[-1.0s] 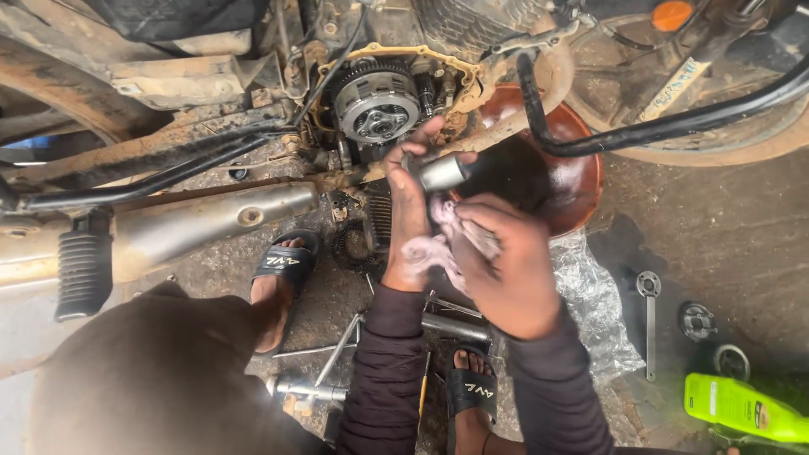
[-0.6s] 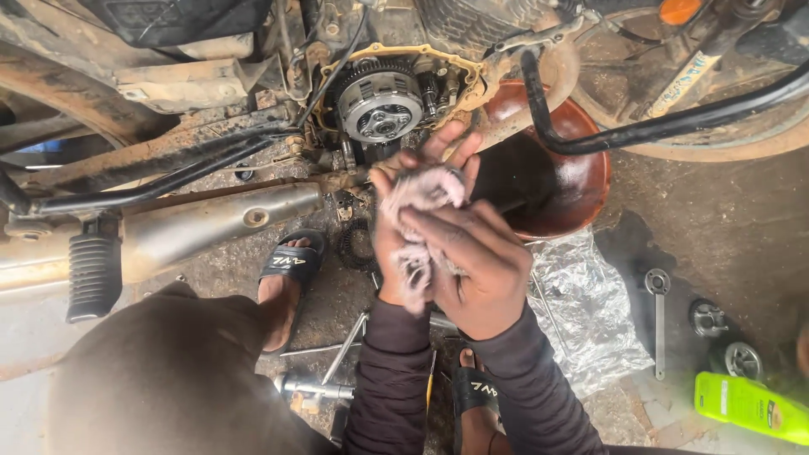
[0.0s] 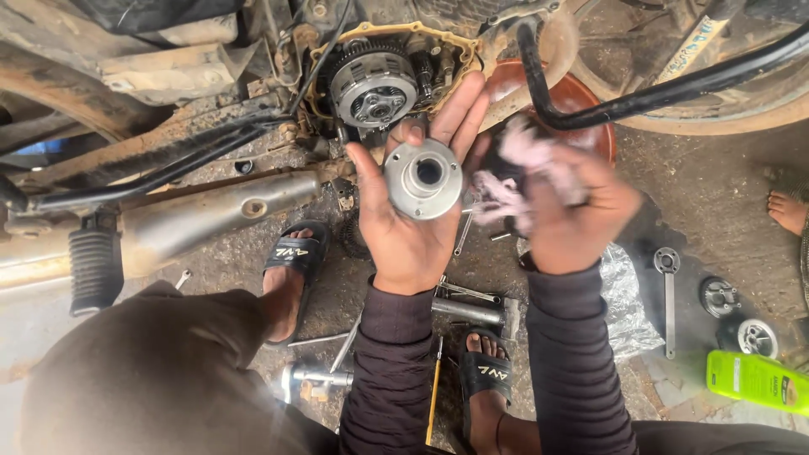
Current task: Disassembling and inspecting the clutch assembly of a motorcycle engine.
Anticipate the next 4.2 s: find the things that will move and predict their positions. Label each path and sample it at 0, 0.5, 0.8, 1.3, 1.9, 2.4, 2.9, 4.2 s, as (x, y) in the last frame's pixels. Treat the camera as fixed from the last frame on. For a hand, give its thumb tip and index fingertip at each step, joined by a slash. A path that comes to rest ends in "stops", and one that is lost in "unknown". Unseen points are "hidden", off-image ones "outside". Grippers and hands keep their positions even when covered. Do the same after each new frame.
silver flanged metal rotor: (423, 178) (467, 169) (458, 187) (428, 188) (405, 204) (414, 201) (417, 197) (450, 229)
pink cleaning rag: (521, 174) (492, 218) (508, 215) (531, 187) (430, 226) (432, 233) (450, 208) (545, 240)
left hand: (346, 146)/(422, 160) (387, 166)/(458, 142) (416, 191)/(475, 151) (376, 195)/(415, 176) (394, 227)/(428, 203) (397, 205)/(415, 200) (396, 206)/(440, 195) (434, 254)/(436, 240)
right hand: (538, 172)/(538, 150) (465, 183)/(476, 146) (490, 192)/(486, 172) (533, 168)/(535, 150) (445, 246)/(427, 193) (458, 251)/(444, 211) (447, 206)/(435, 179) (543, 202)/(537, 191)

